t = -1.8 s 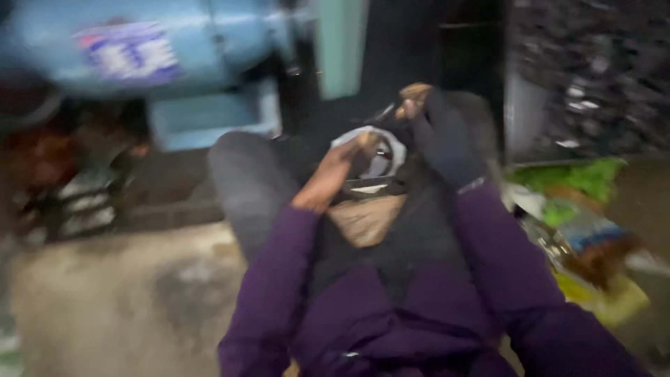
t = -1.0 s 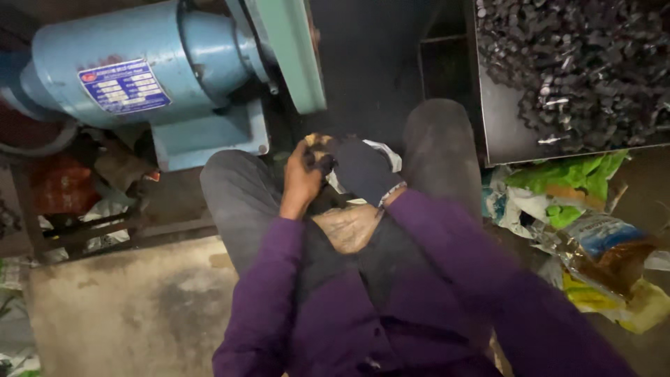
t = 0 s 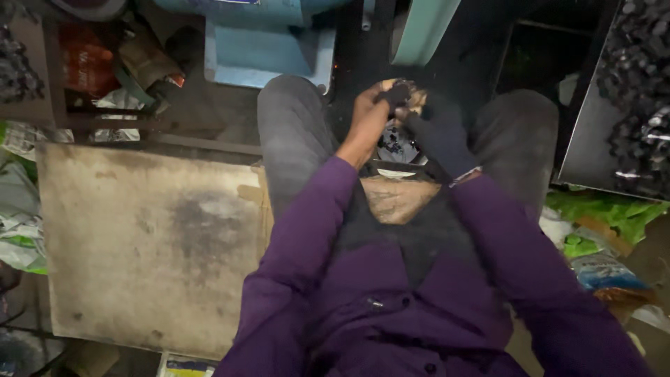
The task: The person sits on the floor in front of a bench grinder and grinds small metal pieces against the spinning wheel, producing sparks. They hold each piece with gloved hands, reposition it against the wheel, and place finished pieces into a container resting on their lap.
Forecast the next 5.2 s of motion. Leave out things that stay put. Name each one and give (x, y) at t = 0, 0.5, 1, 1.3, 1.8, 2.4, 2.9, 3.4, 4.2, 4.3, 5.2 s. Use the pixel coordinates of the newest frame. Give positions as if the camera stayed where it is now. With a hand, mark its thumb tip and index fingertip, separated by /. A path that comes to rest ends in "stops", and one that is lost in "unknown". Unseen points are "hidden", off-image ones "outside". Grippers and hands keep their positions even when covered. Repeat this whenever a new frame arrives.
small metal piece: (404, 88) (407, 85) (416, 80) (420, 82) (399, 78) (441, 78) hidden hidden hidden hidden hidden
small metal piece: hidden hidden hidden hidden hidden hidden hidden (388, 106) (403, 86) (402, 97) (423, 75)
left hand: (395, 97)/(406, 85) (398, 91)/(413, 79) (396, 111)/(404, 82) (408, 108)/(417, 83) (391, 96)/(402, 86) (403, 127)/(421, 104) (414, 177)/(437, 150) (388, 110)/(386, 94) (392, 100)/(400, 84) (391, 103)/(405, 87) (401, 102)/(410, 81)
right hand: (406, 108)/(403, 105) (411, 97)/(402, 88) (420, 89)/(413, 90) (427, 100)/(419, 95) (401, 99)/(392, 106) (454, 86)/(455, 79) (591, 99)/(606, 99) (394, 124)/(392, 115) (406, 104)/(405, 99) (411, 101)/(400, 105) (431, 81)/(420, 80)

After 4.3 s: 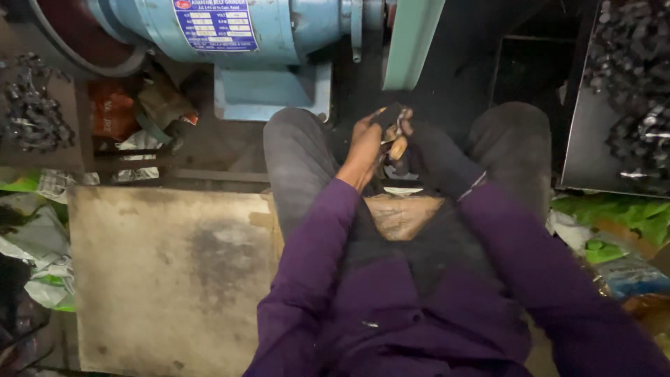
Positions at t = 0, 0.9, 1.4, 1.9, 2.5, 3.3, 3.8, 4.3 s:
small metal piece: (399, 117) (416, 96) (402, 112) (394, 111) (446, 120) hidden hidden hidden
small metal piece: hidden hidden hidden hidden hidden (389, 120) (403, 100) (401, 118)
left hand: (389, 124)/(401, 108) (398, 122)/(405, 102) (395, 130)/(397, 109) (384, 117)/(395, 110) (415, 170)/(434, 162) (382, 136)/(388, 107) (386, 125)/(396, 112) (394, 112)/(408, 108)
right hand: (406, 121)/(397, 125) (424, 101)/(414, 101) (401, 131)/(397, 131) (389, 131)/(387, 135) (498, 104)/(499, 99) (397, 140)/(395, 133) (405, 103)/(399, 111) (411, 120)/(399, 123)

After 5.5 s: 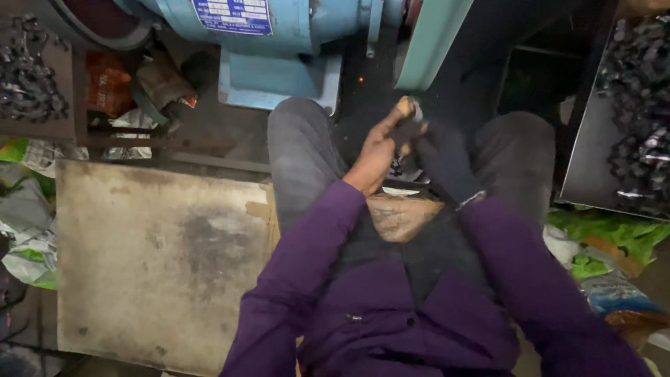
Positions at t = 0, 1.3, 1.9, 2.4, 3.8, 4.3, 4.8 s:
small metal piece: hidden hidden hidden (388, 122) (407, 120) (410, 112) (421, 97)
left hand: (405, 127)/(411, 103) (428, 211)/(447, 183) (409, 177)/(424, 151) (376, 134)/(381, 110) (401, 111)/(416, 110) (404, 113)/(417, 107) (401, 121)/(405, 100)
right hand: (417, 125)/(413, 129) (569, 100)/(582, 80) (609, 63)/(625, 51) (394, 145)/(394, 134) (410, 121)/(398, 130) (417, 111)/(406, 122) (429, 102)/(418, 105)

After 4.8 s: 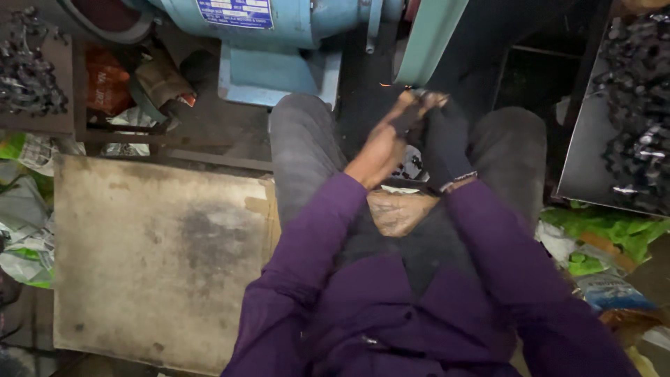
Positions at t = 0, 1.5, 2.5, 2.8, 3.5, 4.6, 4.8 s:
small metal piece: (420, 94) (454, 105) (443, 160) (421, 177) (425, 180) hidden hidden
left hand: (399, 118)/(404, 97) (428, 146)/(437, 110) (421, 184)/(430, 151) (401, 170)/(415, 157) (402, 171)/(418, 161) (390, 188)/(409, 155) (391, 176)/(405, 147)
right hand: (427, 99)/(416, 102) (475, 105)/(467, 98) (457, 178)/(460, 165) (443, 178)/(417, 196) (459, 185)/(427, 195) (608, 126)/(628, 112) (600, 120)/(618, 111)

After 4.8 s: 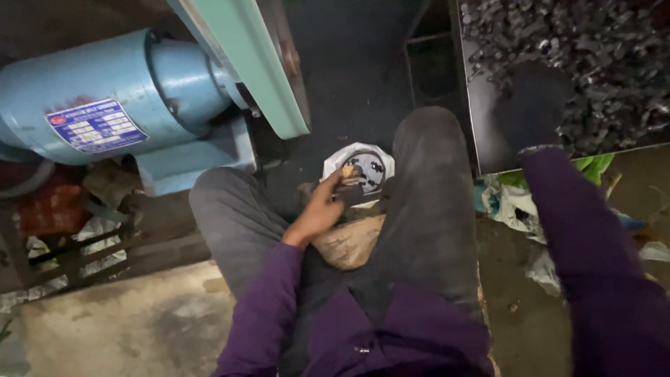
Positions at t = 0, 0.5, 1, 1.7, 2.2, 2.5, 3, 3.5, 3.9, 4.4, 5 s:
small metal piece: hidden (316, 169) (325, 129) (323, 135) (330, 147) (325, 148) (333, 123) (330, 135) (327, 145) hidden hidden
left hand: (340, 202)/(343, 171) (304, 171)/(304, 142) (320, 156)/(322, 139) (310, 145)/(324, 135) (322, 173)/(328, 146) (317, 165)/(317, 141) (335, 155)/(331, 128) (319, 148)/(322, 138) (316, 150)/(322, 135) (371, 235)/(396, 203) (340, 176)/(345, 155)
right hand: (497, 89)/(509, 77) (322, 167)/(315, 169) (325, 135)/(325, 147) (328, 140)/(320, 150) (339, 163)/(328, 164) (328, 164)/(326, 144) (338, 124)/(331, 128) (319, 146)/(325, 155) (326, 141)/(326, 132) (495, 104)/(506, 94) (363, 174)/(342, 141)

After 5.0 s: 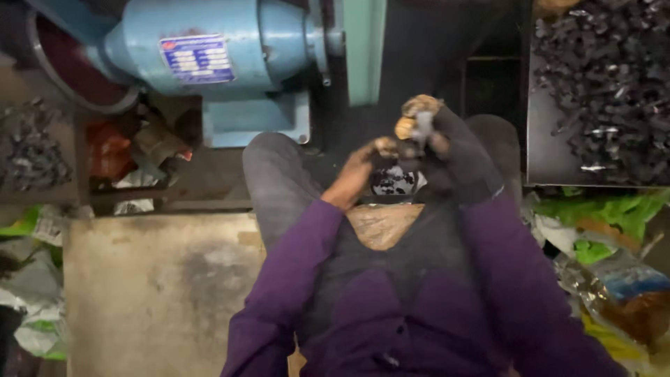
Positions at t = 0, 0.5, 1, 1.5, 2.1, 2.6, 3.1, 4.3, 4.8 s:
small metal piece: (422, 128) (368, 144) (380, 121) (378, 121) (367, 144) (383, 128) (371, 129) hidden hidden
small metal piece: hidden hidden hidden hidden hidden hidden hidden (495, 79) (371, 147)
left hand: (384, 163)/(393, 145) (361, 152)/(364, 126) (366, 147)/(368, 127) (364, 130)/(380, 119) (366, 144)/(364, 128) (373, 148)/(374, 123) (367, 134)/(378, 122) (380, 165)/(394, 146) (364, 148)/(365, 129)
right hand: (426, 142)/(408, 114) (373, 154)/(367, 158) (378, 128)/(371, 131) (382, 125)/(372, 136) (382, 141)/(376, 142) (381, 136)/(378, 133) (369, 142)/(366, 145) (498, 77)/(502, 62) (377, 148)/(370, 153)

